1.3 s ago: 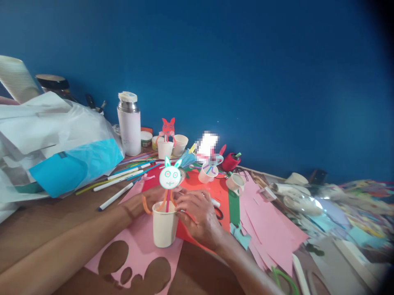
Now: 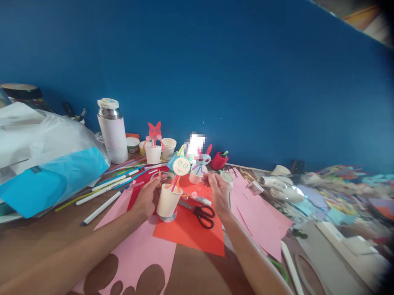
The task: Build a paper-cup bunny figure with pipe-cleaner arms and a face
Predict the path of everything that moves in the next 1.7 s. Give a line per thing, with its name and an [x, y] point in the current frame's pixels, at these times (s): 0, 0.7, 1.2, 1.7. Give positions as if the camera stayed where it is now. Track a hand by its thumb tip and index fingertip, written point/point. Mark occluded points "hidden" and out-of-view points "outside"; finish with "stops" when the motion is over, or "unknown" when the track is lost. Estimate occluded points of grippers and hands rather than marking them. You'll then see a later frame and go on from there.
white paper cup with orange arms and straws: [167, 202] [166, 200] [159, 196] [160, 200]
paper bunny face cutout: [181, 166] [179, 164] [171, 160] [177, 164]
left hand: [162, 178]/[166, 176] [158, 177]/[161, 176] [153, 173]/[155, 171] [157, 175]/[160, 172]
right hand: [212, 175]/[204, 178] [193, 191]/[191, 193] [194, 189]/[191, 189] [199, 192]/[200, 193]

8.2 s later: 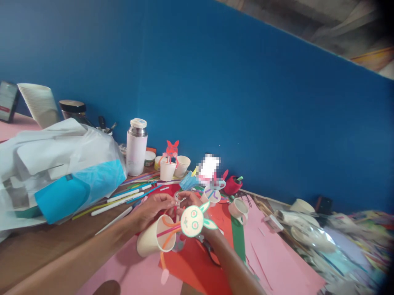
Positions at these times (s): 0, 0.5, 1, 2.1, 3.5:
white paper cup with orange arms and straws: [156, 237] [155, 237] [153, 240] [146, 251] [147, 251]
paper bunny face cutout: [193, 221] [192, 226] [192, 234] [190, 256] [195, 249]
thin roll of double-sided tape: [183, 202] [182, 204] [179, 206] [178, 208] [173, 202]
left hand: [175, 202]/[173, 208] [176, 203]/[173, 209] [177, 206]/[173, 211] [176, 218]/[173, 221] [179, 220]/[176, 225]

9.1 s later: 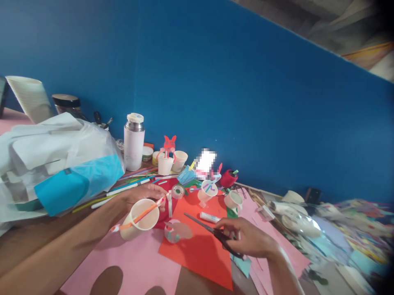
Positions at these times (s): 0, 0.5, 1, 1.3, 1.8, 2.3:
white paper cup with orange arms and straws: hidden [138, 225] [136, 233] [138, 235] [140, 238] [139, 241]
black-handled scissors: [217, 234] [213, 231] [212, 232] [209, 232] [210, 234] [207, 235]
thin roll of double-sided tape: hidden [169, 213] [165, 231] [159, 249] [157, 252] [160, 252]
right hand: [225, 241]/[215, 234] [224, 246]/[210, 229] [222, 249]/[210, 230] [219, 248]/[208, 234] [219, 245]/[208, 237] [217, 246]/[205, 237]

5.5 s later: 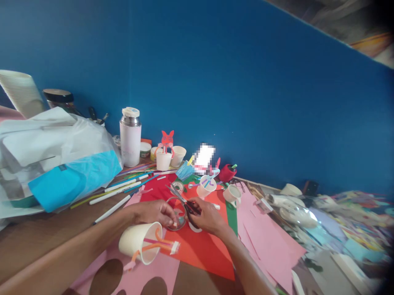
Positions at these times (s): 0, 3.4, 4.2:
black-handled scissors: [187, 204] [219, 222] [219, 222]
right hand: [189, 215]/[188, 205] [181, 190]/[176, 189] [175, 183]/[178, 189]

